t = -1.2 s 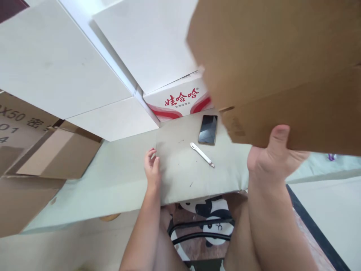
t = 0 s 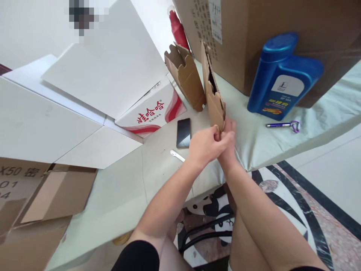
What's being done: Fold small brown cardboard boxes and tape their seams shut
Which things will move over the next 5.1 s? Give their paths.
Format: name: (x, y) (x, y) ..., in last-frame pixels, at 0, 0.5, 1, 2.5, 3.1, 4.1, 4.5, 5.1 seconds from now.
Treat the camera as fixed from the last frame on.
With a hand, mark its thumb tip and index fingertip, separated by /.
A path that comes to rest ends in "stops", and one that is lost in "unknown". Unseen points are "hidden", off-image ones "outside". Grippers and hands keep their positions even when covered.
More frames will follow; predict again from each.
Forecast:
flattened brown cardboard box: (213, 92) (201, 72) (210, 61) (164, 114) stops
small brown cardboard box: (56, 194) (56, 194) (56, 194) (56, 194) (56, 194) (74, 195) (127, 179) (138, 191)
white utility knife: (178, 156) (178, 156) (178, 156) (148, 176) (118, 203) (53, 226) (97, 199) (108, 225)
left hand: (232, 134)/(215, 143) (206, 93)/(202, 101) (219, 91)/(212, 107) (96, 198)/(108, 211) (79, 220)/(88, 228) (69, 235)/(74, 247) outside (18, 252)/(48, 254)
right hand: (215, 126)/(214, 116) (209, 129)/(210, 119) (213, 126)/(214, 120) (153, 178)/(152, 172) (122, 201)/(124, 199) (56, 222)/(59, 226) (106, 192)/(105, 199) (125, 200)/(124, 214)

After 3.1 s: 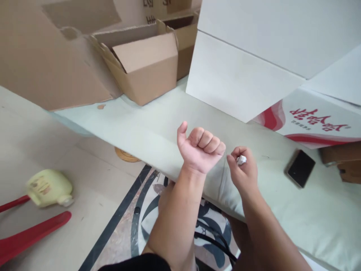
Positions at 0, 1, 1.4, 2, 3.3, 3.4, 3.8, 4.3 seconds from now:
small brown cardboard box: (141, 66) (156, 76) (228, 135) (281, 180) (258, 173) (257, 173) (252, 172) (249, 160)
white utility knife: (241, 160) (145, 89) (291, 155) outside outside outside (344, 217) (333, 213)
left hand: (182, 122)/(194, 146) (157, 123)/(164, 145) unknown
right hand: (228, 156)/(232, 157) (154, 91)/(148, 96) (269, 147)/(271, 156) outside (346, 196)/(344, 185) (337, 199)/(336, 188) (312, 214)/(301, 190) (301, 211)/(301, 185)

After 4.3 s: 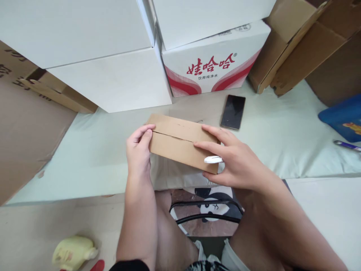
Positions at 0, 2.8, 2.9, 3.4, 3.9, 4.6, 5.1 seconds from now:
small brown cardboard box: (182, 142) (203, 149) (203, 148) (199, 149) stops
white utility knife: (214, 160) hidden (289, 144) (231, 157) (231, 153) (230, 144) (223, 152)
left hand: (152, 130)/(153, 128) (191, 163)/(195, 151) (191, 164)/(193, 149) (189, 160)/(188, 143) (186, 157)/(187, 142) stops

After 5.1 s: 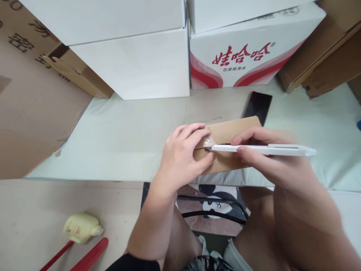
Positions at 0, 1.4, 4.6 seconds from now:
white utility knife: (262, 150) (280, 146) hidden
left hand: (210, 151)/(212, 136) (210, 150)/(212, 136) (203, 146)/(203, 131)
right hand: (233, 150)/(235, 153) (245, 140)/(248, 149) (246, 135)/(247, 139)

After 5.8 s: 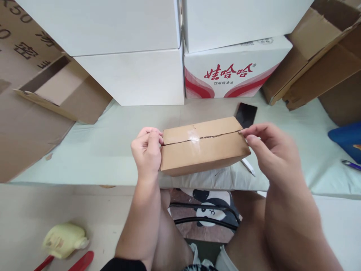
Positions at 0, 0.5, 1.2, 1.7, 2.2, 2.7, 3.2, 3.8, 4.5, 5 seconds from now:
small brown cardboard box: (203, 145) (201, 147) (203, 144) (203, 145) (218, 153) (215, 152) (215, 151) (217, 150) (217, 150) (188, 138)
white utility knife: (248, 166) (248, 166) (248, 166) (245, 153) (301, 161) (268, 152) (256, 151) (280, 153) (310, 154) (236, 143)
left hand: (155, 131)/(162, 146) (155, 134)/(159, 148) (170, 139)/(170, 140) (174, 139)/(172, 139) (192, 148)/(188, 146) (192, 147)/(189, 145) (191, 146)/(189, 144) (192, 146)/(190, 143) (180, 132)/(179, 136) (138, 123)/(146, 137)
right hand: (246, 136)/(244, 133) (239, 138)/(235, 137) (253, 133)/(250, 131) (241, 149)/(241, 152) (359, 159)/(264, 156) (227, 151)/(236, 157) (221, 147)/(231, 157) (240, 145)/(249, 157) (305, 147)/(315, 148) (230, 144)/(229, 145)

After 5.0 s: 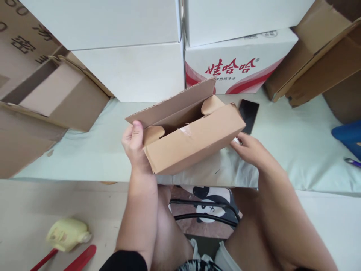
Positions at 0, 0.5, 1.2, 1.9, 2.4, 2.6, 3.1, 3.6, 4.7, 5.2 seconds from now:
small brown cardboard box: (189, 134) (195, 138) (201, 147) (203, 150) (206, 150) (205, 149) (200, 151) stops
white utility knife: (237, 141) (235, 156) hidden hidden hidden hidden hidden hidden hidden hidden
left hand: (137, 118)/(146, 133) (147, 119)/(151, 133) (158, 120)/(158, 131) (166, 121)/(164, 132) (171, 122)/(167, 133) (171, 122)/(169, 132) (185, 153)/(173, 127) unknown
right hand: (231, 141)/(230, 142) (255, 132)/(244, 132) (251, 145)/(235, 149) (260, 145)/(221, 150) (280, 149)/(228, 138) (244, 155)/(227, 137) (230, 158)/(217, 146) (228, 155)/(216, 145) (237, 150)/(226, 138) (250, 154)/(232, 131)

